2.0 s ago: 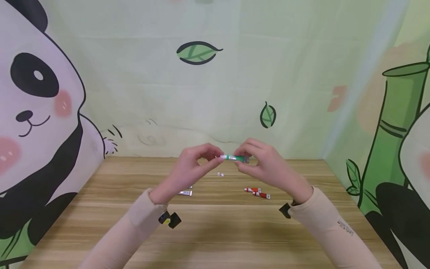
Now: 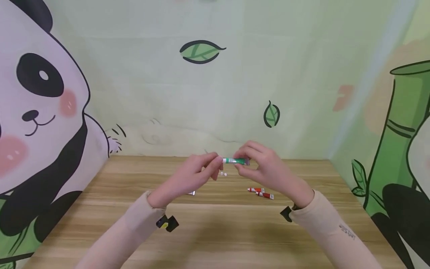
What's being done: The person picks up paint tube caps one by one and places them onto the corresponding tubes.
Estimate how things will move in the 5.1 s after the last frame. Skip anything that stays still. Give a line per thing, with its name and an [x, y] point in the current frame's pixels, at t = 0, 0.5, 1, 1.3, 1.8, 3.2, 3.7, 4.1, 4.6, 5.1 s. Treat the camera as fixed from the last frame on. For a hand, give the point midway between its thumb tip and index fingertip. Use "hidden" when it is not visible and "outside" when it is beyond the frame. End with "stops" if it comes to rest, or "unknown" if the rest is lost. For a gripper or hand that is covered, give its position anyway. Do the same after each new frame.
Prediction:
green paint tube: [236, 161] [237, 162] [235, 163] [235, 166] [233, 166] [233, 170] [230, 168] [226, 166] [218, 165] [198, 165]
small white tube cap: [224, 161] [223, 161] [222, 163] [221, 165] [219, 164] [219, 169] [216, 168] [212, 165] [203, 165] [184, 163]
left hand: [219, 163] [222, 164] [221, 163] [220, 164] [218, 164] [218, 168] [215, 168] [212, 166] [203, 165] [186, 162]
right hand: [232, 162] [232, 163] [230, 164] [230, 166] [230, 168] [230, 171] [227, 169] [229, 167] [223, 166] [205, 166]

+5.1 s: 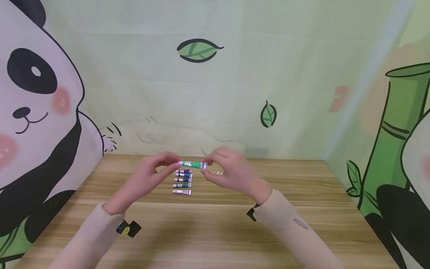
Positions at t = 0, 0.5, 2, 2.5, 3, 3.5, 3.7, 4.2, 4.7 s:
green paint tube: [194, 164] [184, 171] [180, 196] stops
small white tube cap: [180, 163] [172, 170] [171, 196] stops
left hand: [182, 162] [173, 168] [173, 192] [173, 193] [172, 193] [173, 193] [173, 193] [167, 192] [170, 180]
right hand: [202, 166] [190, 171] [186, 194] [187, 195] [186, 195] [186, 195] [186, 195] [192, 194] [210, 183]

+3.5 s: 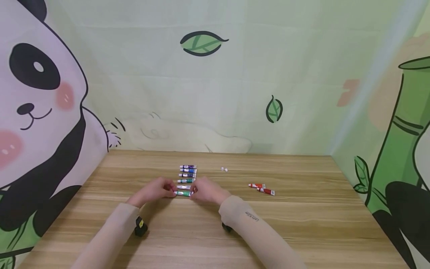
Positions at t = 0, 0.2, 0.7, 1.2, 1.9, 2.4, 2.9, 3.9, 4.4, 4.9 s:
orange paint tube: [257, 185] [257, 185] [257, 185] [257, 185] [257, 185] [256, 186] [257, 185] [261, 184] [264, 184] [269, 181]
left hand: [177, 189] [177, 189] [172, 187] [175, 176] [181, 173] [181, 172] [182, 171] [202, 165] [214, 163] [218, 163]
right hand: [190, 191] [190, 191] [196, 190] [214, 180] [249, 173] [253, 179] [253, 182] [256, 184] [258, 185] [264, 181]

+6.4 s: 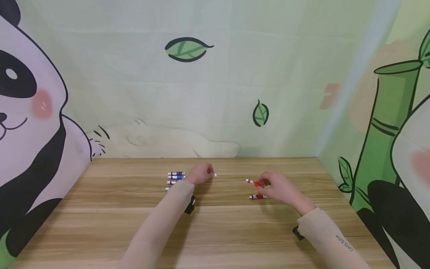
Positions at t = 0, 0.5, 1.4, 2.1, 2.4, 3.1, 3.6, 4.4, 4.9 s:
orange paint tube: [255, 183] [255, 181] [255, 172] [258, 158] [258, 155] [242, 160] [228, 165] [226, 169] [223, 171]
small white tube cap: [212, 173] [211, 171] [211, 139] [215, 132] [213, 134] [214, 152] [212, 162] [212, 167] [210, 168]
left hand: [211, 172] [209, 169] [210, 139] [214, 132] [213, 134] [213, 152] [211, 163] [211, 168] [209, 167]
right hand: [252, 183] [252, 182] [251, 174] [254, 161] [255, 159] [241, 162] [229, 167] [226, 171] [222, 172]

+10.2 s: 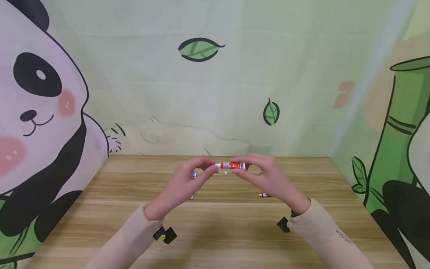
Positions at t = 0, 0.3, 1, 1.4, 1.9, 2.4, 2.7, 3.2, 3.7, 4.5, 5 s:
orange paint tube: [232, 165] [232, 166] [232, 169] [232, 169] [231, 169] [229, 168] [226, 167] [213, 165] [195, 168] [185, 180] [182, 192]
small white tube cap: [218, 165] [218, 166] [218, 169] [217, 169] [217, 169] [213, 168] [211, 168] [199, 167] [182, 169] [173, 179] [172, 191]
left hand: [216, 166] [217, 167] [217, 169] [217, 170] [216, 170] [213, 168] [211, 168] [200, 167] [184, 167] [174, 176] [173, 186]
right hand: [229, 167] [228, 167] [228, 170] [227, 170] [227, 170] [229, 169] [227, 168] [217, 166] [199, 168] [187, 180] [186, 191]

